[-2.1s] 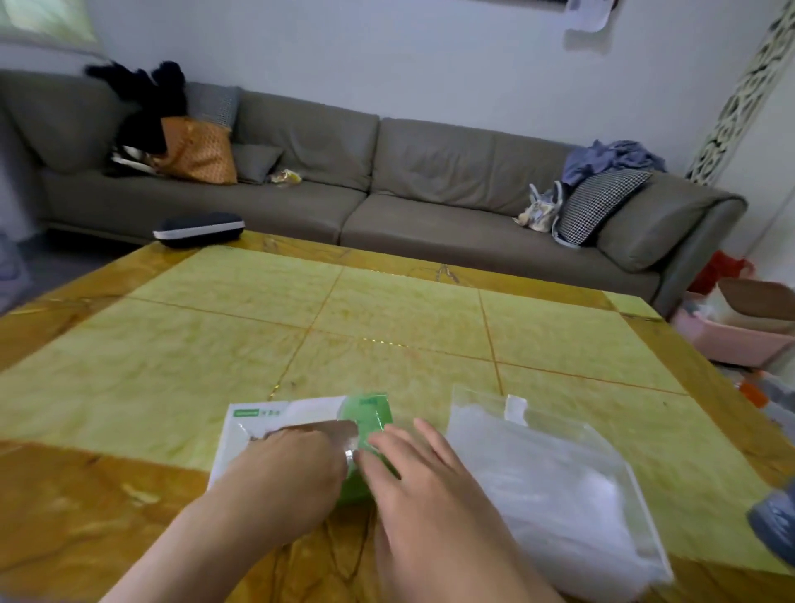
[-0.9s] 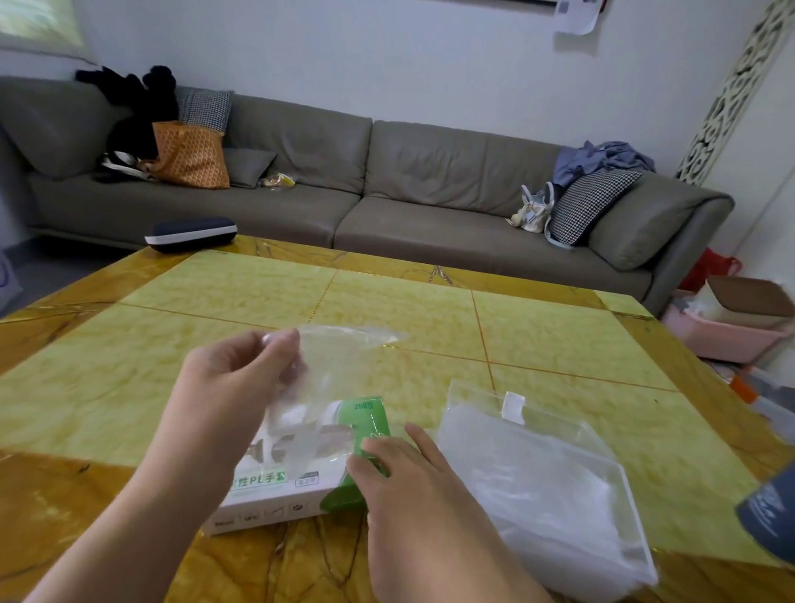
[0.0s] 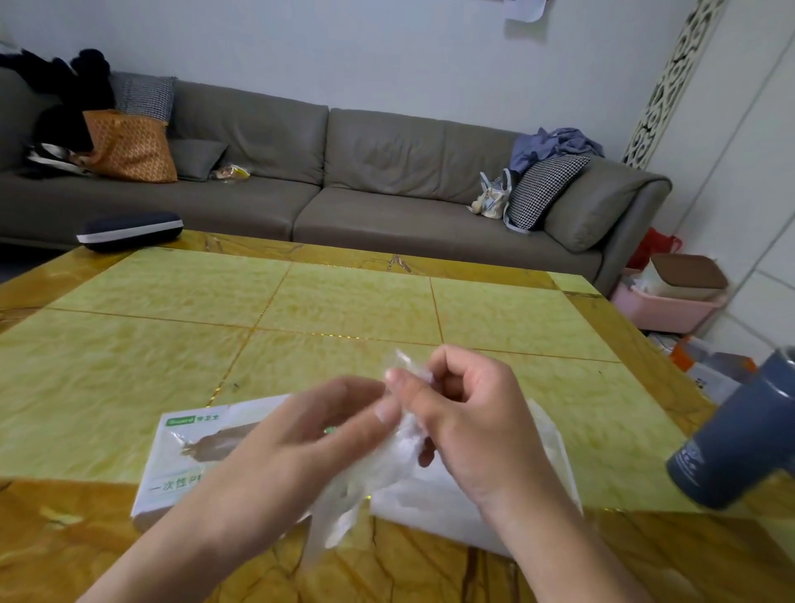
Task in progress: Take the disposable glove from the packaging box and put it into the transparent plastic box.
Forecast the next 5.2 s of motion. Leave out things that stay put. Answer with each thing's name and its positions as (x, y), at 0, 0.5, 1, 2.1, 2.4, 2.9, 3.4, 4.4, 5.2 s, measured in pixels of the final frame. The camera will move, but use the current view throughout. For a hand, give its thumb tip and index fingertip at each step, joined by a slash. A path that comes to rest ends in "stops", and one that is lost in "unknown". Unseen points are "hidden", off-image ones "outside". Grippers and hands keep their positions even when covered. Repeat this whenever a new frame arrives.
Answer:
clear disposable plastic glove: (375, 460) (368, 449) (376, 468) (490, 456) (488, 463) (474, 475) (461, 449) (471, 476) hidden
left hand: (399, 395)/(408, 400) (330, 388)/(349, 413) (335, 381)/(336, 402) (487, 458)/(471, 397) (469, 466)/(457, 427) (476, 479)/(460, 436) (456, 483)/(484, 487) (443, 493)/(442, 467) (317, 391)/(330, 403)
right hand: (393, 372)/(425, 407) (428, 377)/(429, 396) (439, 373)/(431, 393) (552, 411)/(553, 429) (552, 429)/(562, 386) (487, 469)/(481, 424) (472, 498)/(485, 438) (494, 514)/(496, 488) (468, 418)/(445, 405)

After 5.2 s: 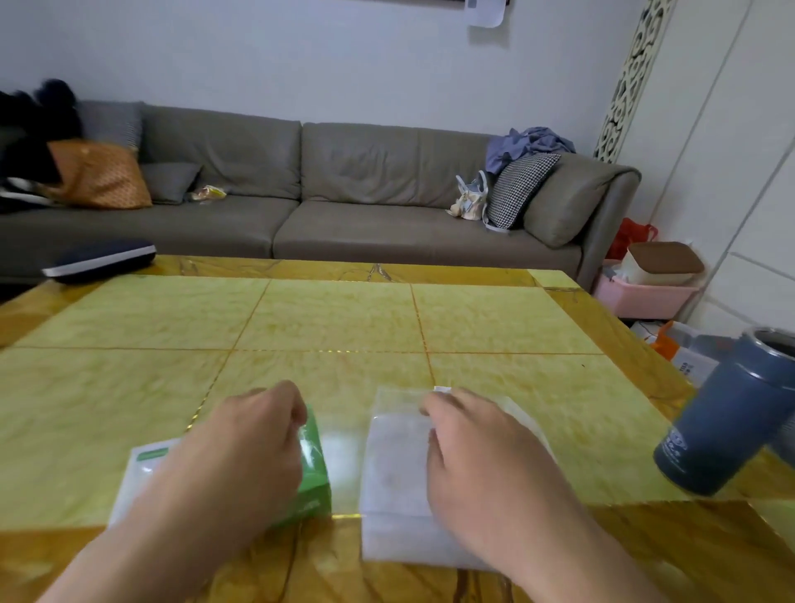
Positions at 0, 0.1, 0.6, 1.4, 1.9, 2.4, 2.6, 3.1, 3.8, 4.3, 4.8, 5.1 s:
clear disposable plastic glove: hidden hidden (249, 458) (242, 372) (307, 447) (303, 456) (315, 462) (334, 471) (416, 431) (496, 451) (488, 467) (483, 472)
left hand: (284, 414)/(299, 425) (217, 438)/(225, 462) (224, 438)/(224, 465) (218, 376)/(227, 380) (311, 462)/(283, 457) (285, 423)/(281, 364) (299, 419)/(290, 364) (277, 397)/(266, 367) (346, 434)/(340, 441) (532, 449)/(520, 397) (488, 486)/(491, 398) (476, 472)/(465, 430)
right hand: (441, 428)/(418, 416) (377, 451)/(355, 434) (283, 537)/(257, 488) (267, 501)/(249, 436) (389, 384)/(395, 378) (353, 429)/(367, 375) (357, 406)/(369, 422) (381, 406)/(375, 420) (479, 367)/(464, 373) (534, 414)/(549, 441) (523, 421)/(545, 428) (518, 437)/(539, 417)

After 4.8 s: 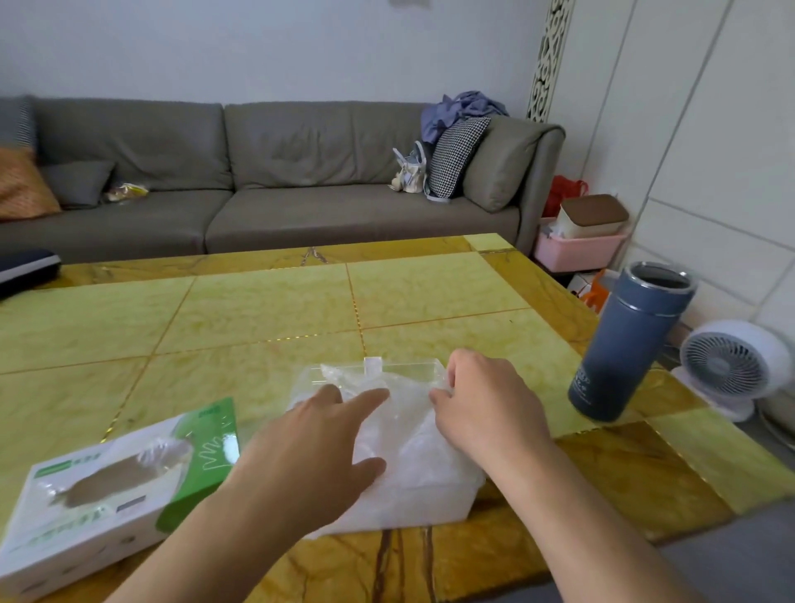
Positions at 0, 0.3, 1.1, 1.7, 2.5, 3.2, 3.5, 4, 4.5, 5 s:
clear disposable plastic glove: (400, 429) (398, 434) (353, 413) (380, 436) (380, 455) hidden hidden hidden hidden hidden
clear disposable plastic glove: hidden hidden hidden hidden hidden (166, 462) (166, 456) (70, 435) (55, 492) (173, 492)
left hand: (396, 446)/(395, 363) (384, 435)/(379, 397) (382, 471)/(412, 450) (392, 440)/(383, 410) (339, 446)/(338, 428) (135, 486)/(144, 504) (150, 457)/(165, 468) outside/(22, 390) (54, 368)/(86, 375) (183, 411)/(198, 455)
right hand: (436, 380)/(455, 384) (433, 397)/(450, 375) (409, 456)/(385, 428) (410, 467)/(391, 446) (408, 460)/(398, 426) (221, 568)/(193, 508) outside/(191, 527) (208, 544)/(183, 482) (50, 508)/(142, 384) (254, 390)/(243, 408)

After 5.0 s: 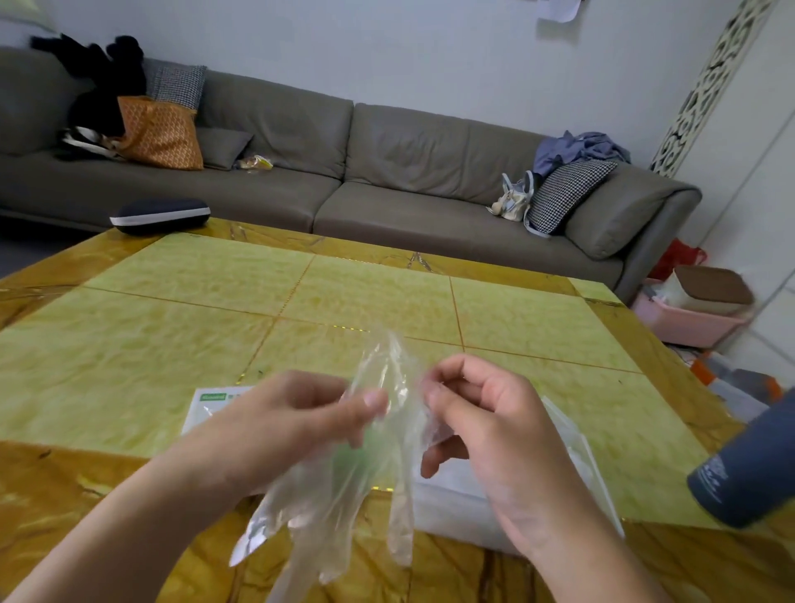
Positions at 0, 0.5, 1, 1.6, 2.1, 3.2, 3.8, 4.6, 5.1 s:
clear disposable plastic glove: (360, 460) (398, 451) (439, 431) (534, 425) (535, 419) (534, 464) (511, 466) (506, 466) (498, 474)
left hand: (398, 392)/(380, 432) (410, 412)/(391, 443) (377, 371)/(380, 378) (435, 465)/(437, 451) (585, 464)/(607, 454) (506, 499)/(504, 425) (520, 500)/(515, 450) (531, 481)/(503, 447) (483, 465)/(480, 431)
right hand: (430, 387)/(425, 402) (464, 395)/(457, 403) (554, 384)/(538, 325) (581, 417)/(578, 436) (555, 459)/(571, 502) (608, 468)/(613, 473) (554, 501)/(540, 483) (522, 506)/(517, 472) (526, 507)/(513, 440)

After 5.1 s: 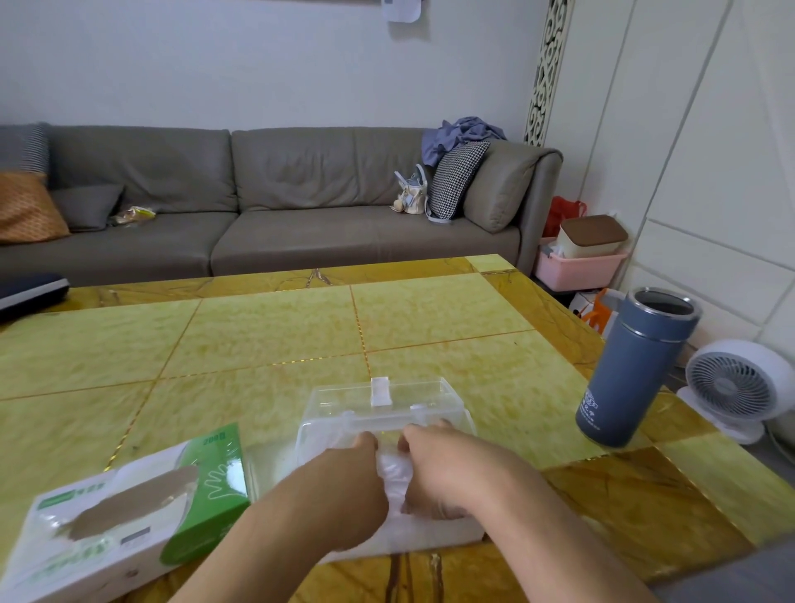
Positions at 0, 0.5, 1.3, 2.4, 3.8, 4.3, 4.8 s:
clear disposable plastic glove: (393, 475) (394, 472) (374, 471) hidden hidden hidden hidden
clear disposable plastic glove: hidden hidden hidden hidden (160, 423) (232, 443) (236, 490)
left hand: (371, 472)/(370, 437) (354, 470)/(358, 477) (358, 573)/(338, 596) (180, 488)/(160, 527) (100, 401)/(127, 416) (211, 457)/(196, 438) (197, 436)/(254, 417)
right hand: (421, 499)/(408, 435) (426, 496)/(406, 437) (423, 496)/(419, 462) (289, 467)/(265, 446) (201, 521)/(189, 478) (250, 420)/(247, 422) (238, 454)/(218, 419)

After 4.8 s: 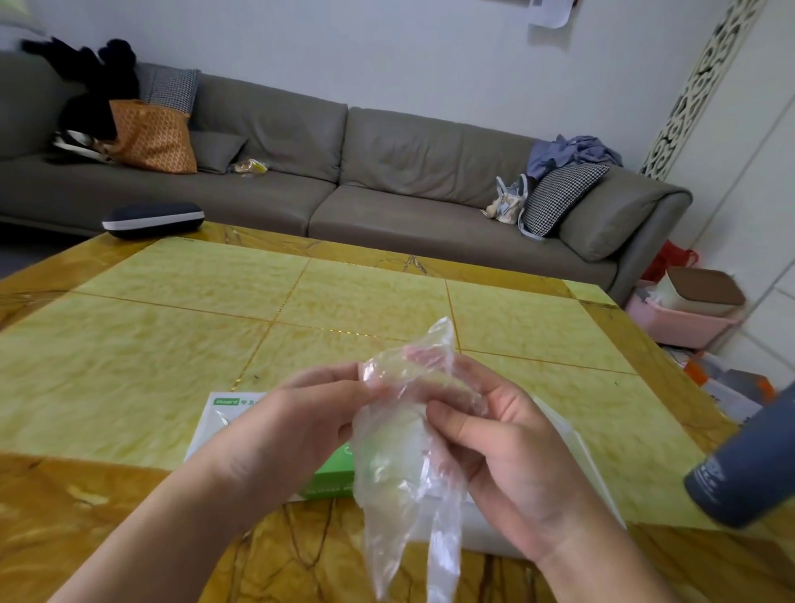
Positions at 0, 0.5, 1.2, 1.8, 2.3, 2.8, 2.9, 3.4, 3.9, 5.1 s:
clear disposable plastic glove: (407, 448) (393, 461) (419, 441) (429, 426) (484, 421) (484, 415) (475, 413) (469, 415) (466, 415) (480, 407)
left hand: (379, 387)/(417, 384) (384, 401)/(363, 406) (381, 393)/(372, 405) (349, 366)/(358, 367) (418, 410)/(412, 419) (404, 382)/(407, 371) (411, 393)/(403, 378) (389, 364)/(401, 349) (382, 370)/(385, 339) (375, 354)/(383, 329)
right hand: (417, 415)/(409, 378) (443, 399)/(439, 396) (477, 388)/(475, 395) (500, 379)/(500, 397) (548, 387)/(548, 403) (552, 392)/(552, 408) (547, 392)/(546, 405) (541, 392)/(543, 409) (534, 393)/(536, 410) (571, 387)/(565, 406)

